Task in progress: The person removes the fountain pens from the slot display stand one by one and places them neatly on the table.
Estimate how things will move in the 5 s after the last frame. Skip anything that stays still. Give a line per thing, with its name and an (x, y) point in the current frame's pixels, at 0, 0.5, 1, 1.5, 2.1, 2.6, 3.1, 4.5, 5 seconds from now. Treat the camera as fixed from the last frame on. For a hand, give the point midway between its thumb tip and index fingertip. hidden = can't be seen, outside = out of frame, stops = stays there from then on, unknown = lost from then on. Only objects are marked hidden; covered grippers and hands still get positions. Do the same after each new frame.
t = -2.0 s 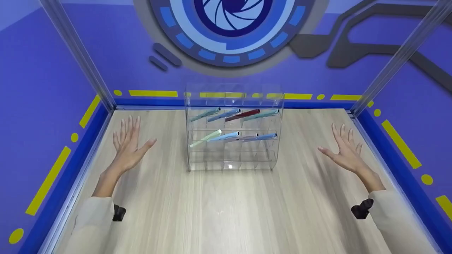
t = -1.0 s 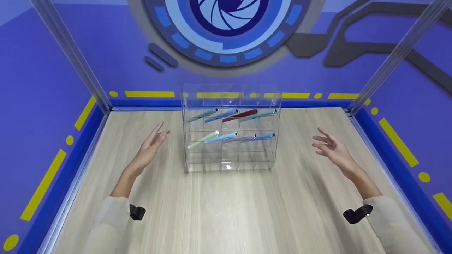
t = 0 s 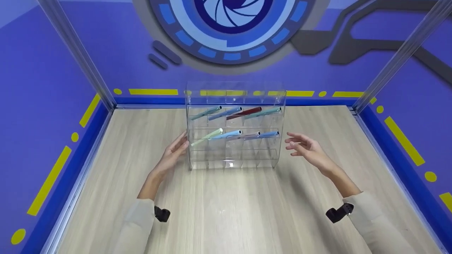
steel blue fountain pen: (262, 136) (262, 136) (262, 136) (261, 136) (266, 134) (284, 129) (299, 133) (294, 159) (290, 169)
right hand: (291, 142) (281, 138) (273, 135) (269, 135) (274, 132) (290, 125) (304, 127) (297, 155) (290, 165)

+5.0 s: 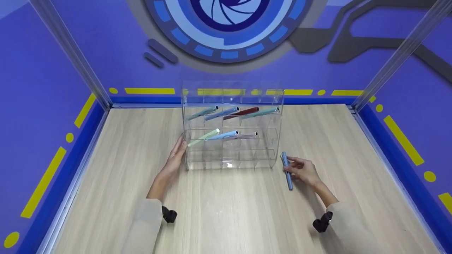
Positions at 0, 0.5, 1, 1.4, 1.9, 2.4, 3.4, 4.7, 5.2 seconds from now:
pale mauve fountain pen: (241, 137) (241, 137) (241, 137) (241, 137) (241, 137) (241, 137) (241, 137) (253, 136) (266, 137)
right hand: (288, 165) (287, 167) (287, 168) (291, 167) (283, 161) (271, 150) (251, 140) (263, 139) (276, 138)

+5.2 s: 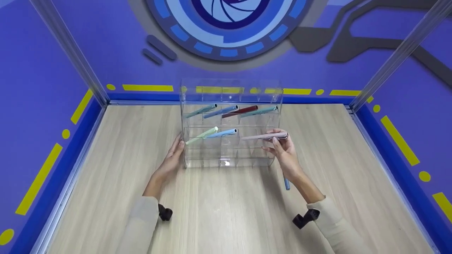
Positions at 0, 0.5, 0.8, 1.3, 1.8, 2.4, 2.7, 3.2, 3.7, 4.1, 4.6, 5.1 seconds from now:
pale mauve fountain pen: (265, 136) (276, 140) (283, 144) (288, 148) (295, 154) (293, 158) (293, 159) (295, 162) (292, 170) (291, 170) (290, 171) (289, 165)
right hand: (275, 137) (286, 138) (291, 140) (295, 141) (300, 144) (299, 148) (298, 150) (299, 156) (294, 164) (293, 164) (294, 163) (285, 155)

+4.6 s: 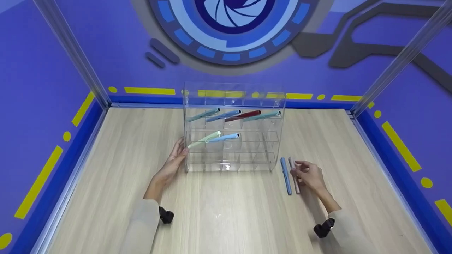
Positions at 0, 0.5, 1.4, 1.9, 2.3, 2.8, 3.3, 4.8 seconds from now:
light sky blue fountain pen: (223, 138) (223, 138) (223, 138) (223, 138) (223, 139) (240, 137) (255, 142) (303, 161)
right hand: (296, 168) (287, 159) (252, 142) (237, 139) (232, 140) (248, 139) (262, 138) (307, 155)

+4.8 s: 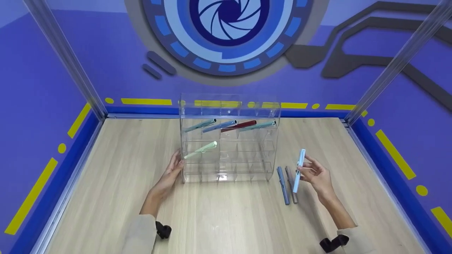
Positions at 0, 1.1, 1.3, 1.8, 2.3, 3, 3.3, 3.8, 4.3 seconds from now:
light sky blue fountain pen: (299, 171) (301, 185) (303, 187) (302, 187) (300, 184) stops
right hand: (303, 164) (303, 180) (303, 181) (302, 183) (300, 181) (292, 170) (262, 167) (226, 151) (211, 150)

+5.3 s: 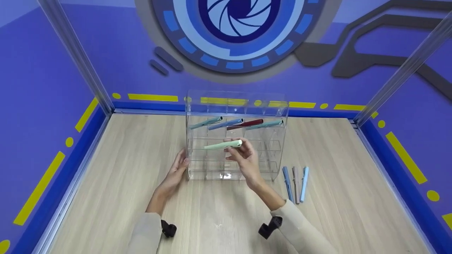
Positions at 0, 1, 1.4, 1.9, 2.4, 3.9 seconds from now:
pale green fountain pen: (224, 145) (280, 155) (304, 159) (318, 169) (319, 174) (314, 187)
right hand: (232, 147) (287, 146) (312, 151) (322, 162) (324, 169) (313, 179)

